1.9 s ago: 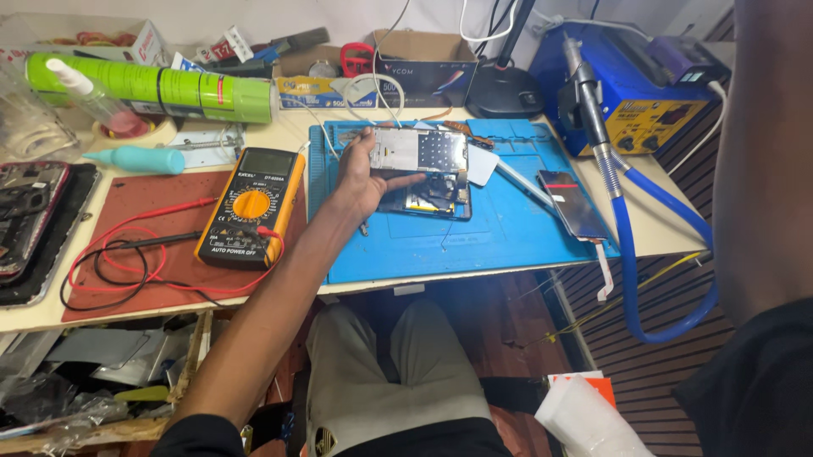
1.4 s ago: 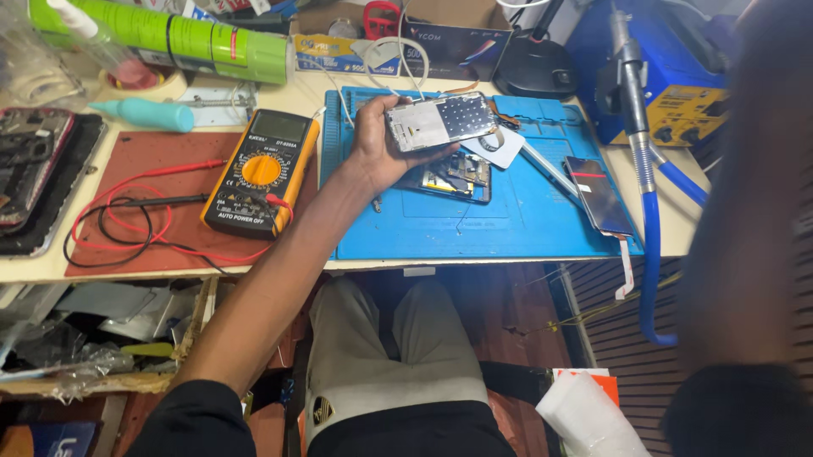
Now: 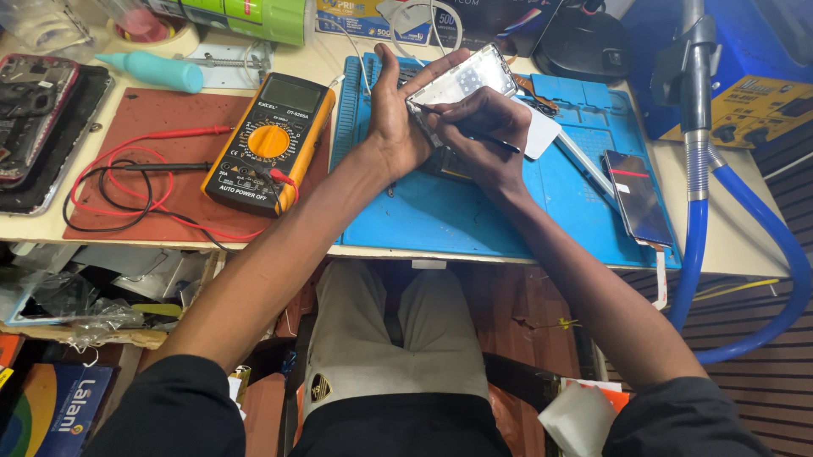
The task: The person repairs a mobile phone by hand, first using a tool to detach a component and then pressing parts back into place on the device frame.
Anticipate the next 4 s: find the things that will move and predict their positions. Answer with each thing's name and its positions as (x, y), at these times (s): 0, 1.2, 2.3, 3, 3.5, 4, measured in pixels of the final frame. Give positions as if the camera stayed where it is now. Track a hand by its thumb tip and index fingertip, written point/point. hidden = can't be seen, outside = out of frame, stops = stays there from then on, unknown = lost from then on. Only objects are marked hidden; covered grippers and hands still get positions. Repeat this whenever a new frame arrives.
silver metal phone frame: (460, 89) (451, 93) (450, 102) (455, 97) (463, 98) (461, 102)
thin black pry tool: (476, 133) (480, 140) (475, 149) (484, 142) (489, 142) (489, 147)
left hand: (371, 44)/(465, 53) (414, 47)/(465, 36) (368, 45)/(465, 43) (365, 49)/(463, 51) (369, 49)/(473, 50) (372, 47)/(470, 53)
right hand: (436, 123)/(445, 120) (436, 139)/(446, 134) (433, 138)/(444, 139) (442, 134)/(453, 136) (452, 138)/(460, 132) (454, 140)/(464, 137)

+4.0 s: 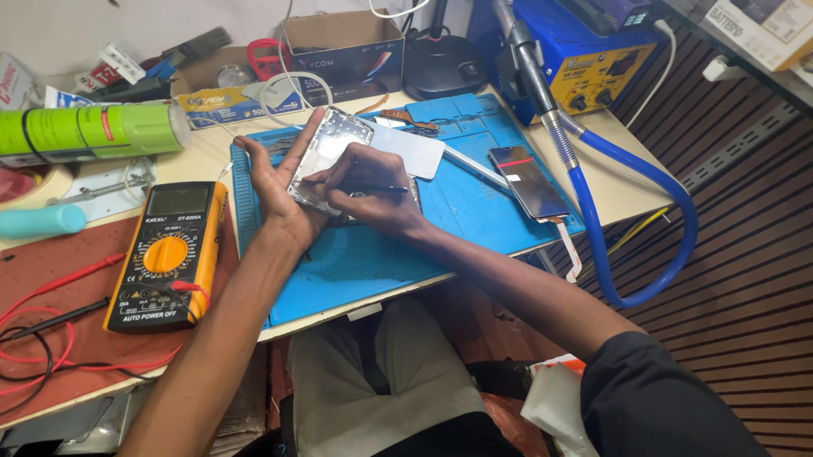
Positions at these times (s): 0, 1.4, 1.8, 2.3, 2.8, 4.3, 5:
left hand: (226, 137)/(321, 112) (222, 135)/(317, 110) (227, 135)/(318, 111) (229, 136)/(320, 113) (233, 136)/(325, 115) (242, 127)/(326, 109) (259, 129)/(328, 115)
right hand: (329, 192)/(335, 187) (316, 195)/(327, 191) (319, 185)/(332, 183) (321, 182)/(331, 180) (321, 180)/(335, 178) (322, 174)/(338, 174) (329, 172)/(342, 168)

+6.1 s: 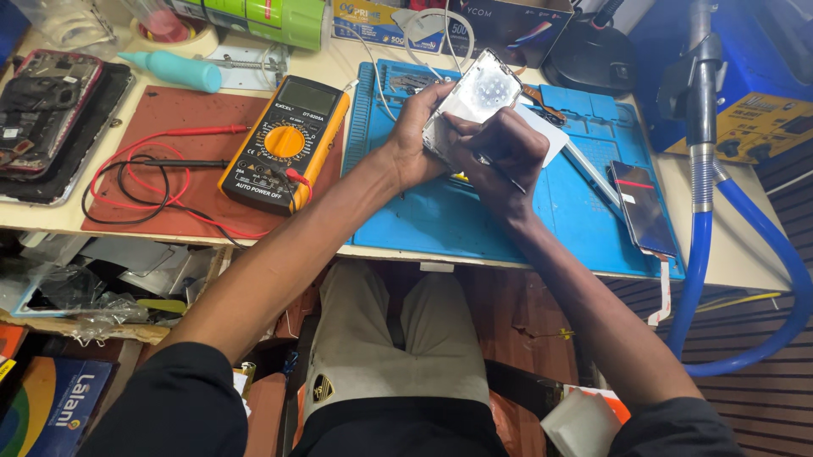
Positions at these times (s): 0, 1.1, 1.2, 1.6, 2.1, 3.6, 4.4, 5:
thin black pry tool: (489, 161) (484, 169) (488, 166) (497, 155) (480, 169) (481, 167) (488, 164) (514, 149)
left hand: (450, 81)/(483, 94) (447, 85)/(482, 100) (446, 85)/(479, 99) (447, 83)/(478, 100) (447, 82)/(478, 97) (456, 81)/(480, 65) (453, 91)/(486, 63) (456, 93)/(493, 61)
right hand: (452, 142)/(470, 148) (449, 147)/(468, 152) (451, 143)/(470, 148) (461, 130)/(478, 139) (443, 151)/(460, 149) (438, 154)/(459, 158) (458, 143)/(474, 143) (473, 131)/(490, 136)

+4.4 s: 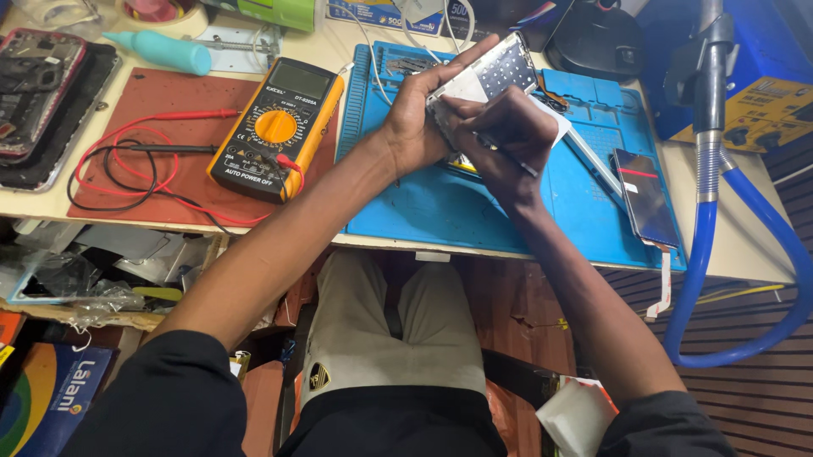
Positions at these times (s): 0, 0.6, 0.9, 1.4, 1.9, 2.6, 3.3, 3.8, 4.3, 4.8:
silver metal phone frame: (481, 88) (484, 94) (485, 93) (483, 96) (483, 99) (484, 104) (486, 101) (482, 100) (480, 96) (481, 84)
thin black pry tool: (495, 147) (524, 132) (512, 139) (525, 131) (519, 133) (525, 135) (516, 141) (523, 133) (514, 142) (495, 149)
left hand: (460, 69)/(496, 39) (463, 72)/(503, 36) (462, 71)/(503, 37) (459, 72)/(505, 40) (464, 72)/(507, 48) (461, 76)/(506, 53) (460, 78)/(505, 53) (457, 66)/(503, 50) (446, 46)/(502, 42) (446, 48)/(491, 38)
right hand: (464, 126)/(481, 125) (481, 112)/(498, 117) (480, 110)/(498, 115) (487, 104)/(504, 113) (482, 107)/(502, 113) (485, 108)/(505, 118) (483, 115)/(501, 120) (486, 105)/(504, 117) (475, 112)/(497, 121) (450, 124)/(474, 130)

